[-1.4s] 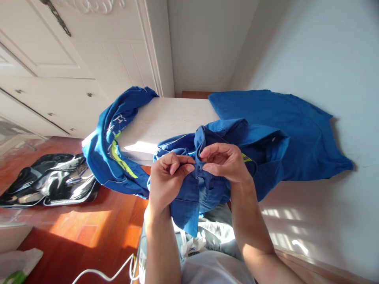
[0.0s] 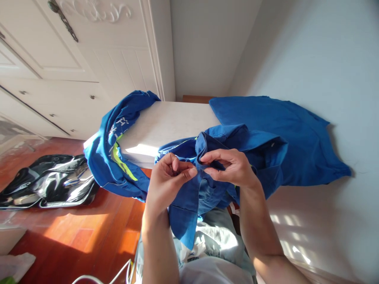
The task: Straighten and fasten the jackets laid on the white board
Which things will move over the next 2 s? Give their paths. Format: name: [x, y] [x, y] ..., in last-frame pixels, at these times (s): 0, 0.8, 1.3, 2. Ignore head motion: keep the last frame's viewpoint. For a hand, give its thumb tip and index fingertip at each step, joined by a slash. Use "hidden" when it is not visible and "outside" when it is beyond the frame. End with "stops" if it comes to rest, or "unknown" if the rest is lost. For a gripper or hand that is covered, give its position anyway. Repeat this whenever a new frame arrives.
right hand: [204, 169]/[200, 161] [197, 170]/[191, 158] [199, 164]/[199, 162] [199, 164]/[205, 156]

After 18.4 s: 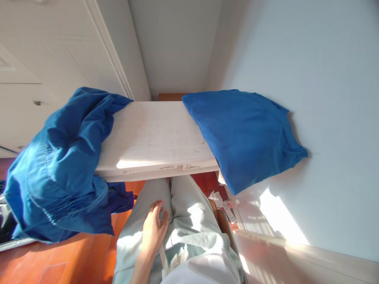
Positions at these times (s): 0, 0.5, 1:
blue work jacket with yellow stripes: [246, 136] [246, 136] [239, 140]
left hand: [163, 212]/[164, 205] [160, 213]/[163, 205] [193, 184]/[193, 177]

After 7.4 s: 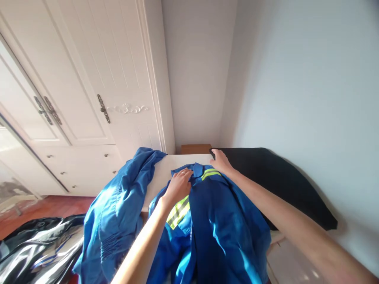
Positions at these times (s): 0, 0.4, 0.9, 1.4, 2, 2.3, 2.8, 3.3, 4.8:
blue work jacket with yellow stripes: [210, 225] [208, 226] [206, 235] [204, 236] [203, 236] [203, 237] [202, 236] [203, 231] [200, 229]
left hand: [189, 182]/[195, 172] [192, 187]/[196, 178] [184, 186]/[194, 179] [199, 187]/[198, 178] [193, 183]/[195, 183] [193, 182]/[194, 184] [189, 177]/[190, 179] [171, 170]/[173, 178] [213, 257]/[206, 226]
right hand: [209, 159]/[207, 153] [190, 187]/[195, 186] [194, 183]/[199, 181] [196, 177]/[197, 182] [194, 178]/[197, 182] [195, 179]/[196, 182] [202, 172]/[203, 176] unknown

